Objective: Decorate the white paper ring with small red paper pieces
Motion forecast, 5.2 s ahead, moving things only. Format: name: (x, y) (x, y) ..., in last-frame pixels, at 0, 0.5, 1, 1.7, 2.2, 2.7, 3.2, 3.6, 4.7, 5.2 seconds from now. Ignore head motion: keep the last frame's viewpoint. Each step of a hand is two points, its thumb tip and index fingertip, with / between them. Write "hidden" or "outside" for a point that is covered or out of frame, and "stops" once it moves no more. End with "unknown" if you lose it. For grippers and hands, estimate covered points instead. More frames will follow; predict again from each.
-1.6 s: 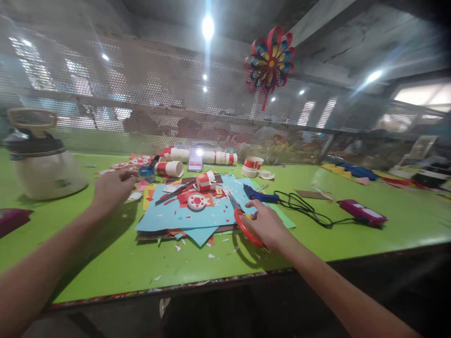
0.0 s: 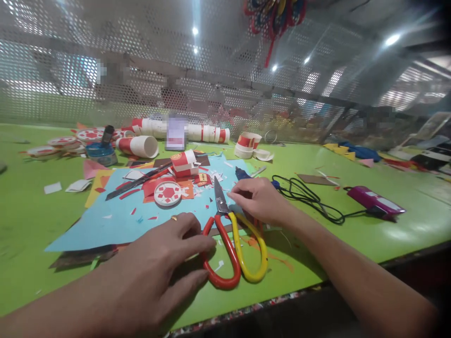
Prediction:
scissors with red and yellow handles: (229, 235) (229, 235) (242, 234) (259, 236) stops
blue hot glue gun: (245, 177) (245, 177) (245, 177) (245, 177) (251, 183) (250, 183) (253, 183) (273, 154) (226, 200) (227, 199)
white paper ring with red pattern: (168, 193) (168, 193) (168, 193) (168, 193) (169, 193) (171, 194) (183, 199) (185, 207) (191, 216) (192, 215)
left hand: (205, 267)/(209, 264) (193, 254)/(203, 255) (218, 254)/(233, 254) (191, 226)/(192, 239) (166, 195)/(160, 180) (178, 199)/(170, 196) (188, 210)/(180, 190) (190, 218)/(184, 195) (194, 228)/(187, 208) (195, 230)/(187, 209)
right hand: (231, 196)/(233, 204) (230, 224)/(233, 231) (242, 219)/(254, 235) (245, 215)/(243, 223) (266, 184)/(256, 182) (262, 188)/(252, 183) (260, 190)/(254, 182) (272, 160)/(265, 172) (233, 214)/(229, 219) (232, 213)/(229, 217)

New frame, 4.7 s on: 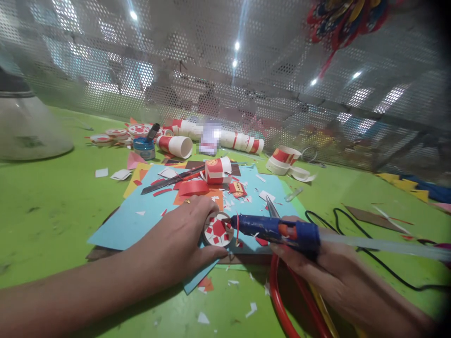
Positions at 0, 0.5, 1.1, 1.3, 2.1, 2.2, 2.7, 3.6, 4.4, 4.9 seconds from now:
blue hot glue gun: (278, 231) (278, 229) (276, 230) (275, 230) (277, 231) (277, 231) (275, 235) (321, 188) (286, 207) (287, 205)
white paper ring with red pattern: (218, 230) (220, 230) (219, 230) (219, 230) (220, 230) (220, 230) (220, 231) (214, 220) (215, 220) (215, 228)
left hand: (222, 247)/(216, 221) (223, 250)/(217, 222) (221, 248)/(218, 222) (221, 248)/(218, 223) (222, 248)/(217, 222) (222, 248)/(217, 223) (222, 248)/(216, 225) (224, 231)/(212, 215) (227, 235)/(222, 213) (222, 239)/(218, 224)
right hand: (276, 246)/(268, 250) (274, 244)/(267, 246) (275, 241)/(276, 258) (275, 243)/(278, 262) (277, 243)/(277, 262) (277, 244)/(275, 258) (274, 246)/(269, 254) (316, 196)/(316, 201) (296, 212)/(286, 210) (244, 241)/(250, 252)

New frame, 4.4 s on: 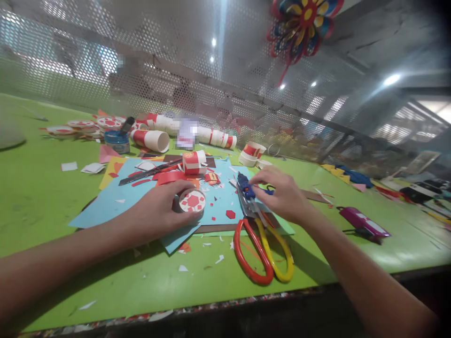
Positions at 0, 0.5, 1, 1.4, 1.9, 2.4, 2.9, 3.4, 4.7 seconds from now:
white paper ring with red pattern: (192, 202) (191, 208) (193, 208) (196, 210) (197, 213) (197, 215) stops
tiny red paper piece: hidden hidden (215, 199) (210, 194) hidden hidden hidden (199, 211) (205, 213)
left hand: (201, 211)/(197, 196) (198, 215)/(195, 205) (198, 216)/(195, 202) (198, 220)/(198, 204) (201, 222)/(201, 209) (196, 224)/(201, 212) (201, 224)/(201, 213) (201, 223)/(200, 213) (198, 228)/(196, 217)
right hand: (254, 191)/(247, 191) (216, 217)/(221, 225) (220, 205)/(216, 211) (215, 195)/(209, 199) (203, 204)/(197, 210) (204, 202)/(196, 211) (202, 204)/(200, 212) (205, 205)/(202, 207) (209, 206)/(210, 213)

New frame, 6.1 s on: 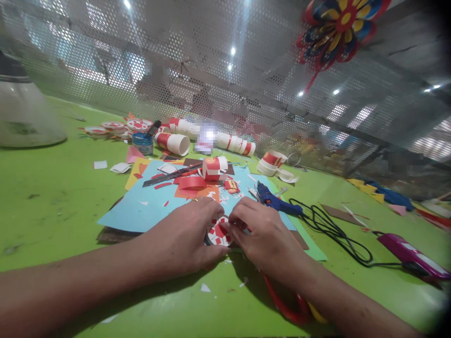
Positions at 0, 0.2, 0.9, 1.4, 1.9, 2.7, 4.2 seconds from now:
right hand: (226, 223)/(231, 231) (229, 222)/(231, 231) (228, 221)/(233, 230) (234, 219)/(242, 228) (227, 223)/(236, 229) (227, 223)/(238, 228) (230, 223)/(232, 228)

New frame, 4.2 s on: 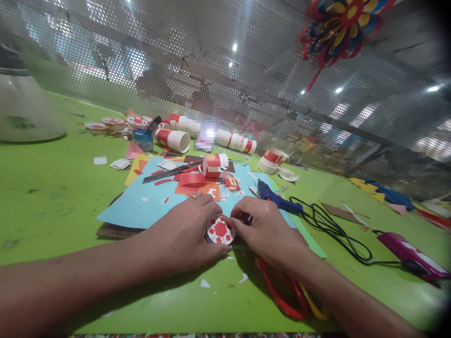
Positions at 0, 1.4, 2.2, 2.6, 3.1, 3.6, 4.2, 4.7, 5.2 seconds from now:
left hand: (222, 241)/(218, 229) (221, 242)/(216, 231) (222, 244)/(215, 232) (221, 246)/(219, 228) (223, 247)/(215, 232) (220, 246)/(218, 227) (219, 245)/(225, 205) stops
right hand: (230, 219)/(232, 225) (236, 222)/(230, 225) (236, 226)/(226, 231) (238, 226)/(229, 234) (234, 227)/(226, 234) (237, 227)/(227, 236) (235, 225)/(227, 236) (232, 230)/(227, 239) (233, 226)/(227, 236)

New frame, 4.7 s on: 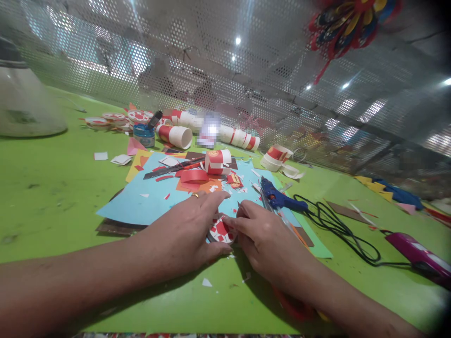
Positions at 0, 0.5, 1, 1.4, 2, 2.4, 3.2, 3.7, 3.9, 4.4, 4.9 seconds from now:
white paper ring with red pattern: (222, 229) (222, 229) (223, 229) (223, 229) (222, 229) (229, 223) (229, 210) (228, 212) (227, 214) (228, 217) (226, 217)
tiny red paper piece: hidden hidden hidden hidden (232, 225) (240, 221) hidden hidden hidden hidden hidden
left hand: (222, 243)/(229, 201) (221, 243)/(228, 202) (223, 242)/(229, 204) (222, 241)/(230, 203) (222, 240)/(229, 201) (225, 236)/(231, 193) (224, 223)/(228, 191) (226, 226)/(224, 199) (226, 229)/(222, 202) (224, 232)/(220, 208) (224, 232)/(226, 204)
right hand: (234, 228)/(230, 237) (236, 225)/(229, 234) (238, 228)/(225, 231) (242, 225)/(230, 234) (247, 222)/(234, 227) (247, 204)/(241, 217) (241, 207)/(245, 217) (243, 204)/(244, 220) (238, 208)/(243, 221) (238, 212)/(243, 224) (243, 205)/(245, 225)

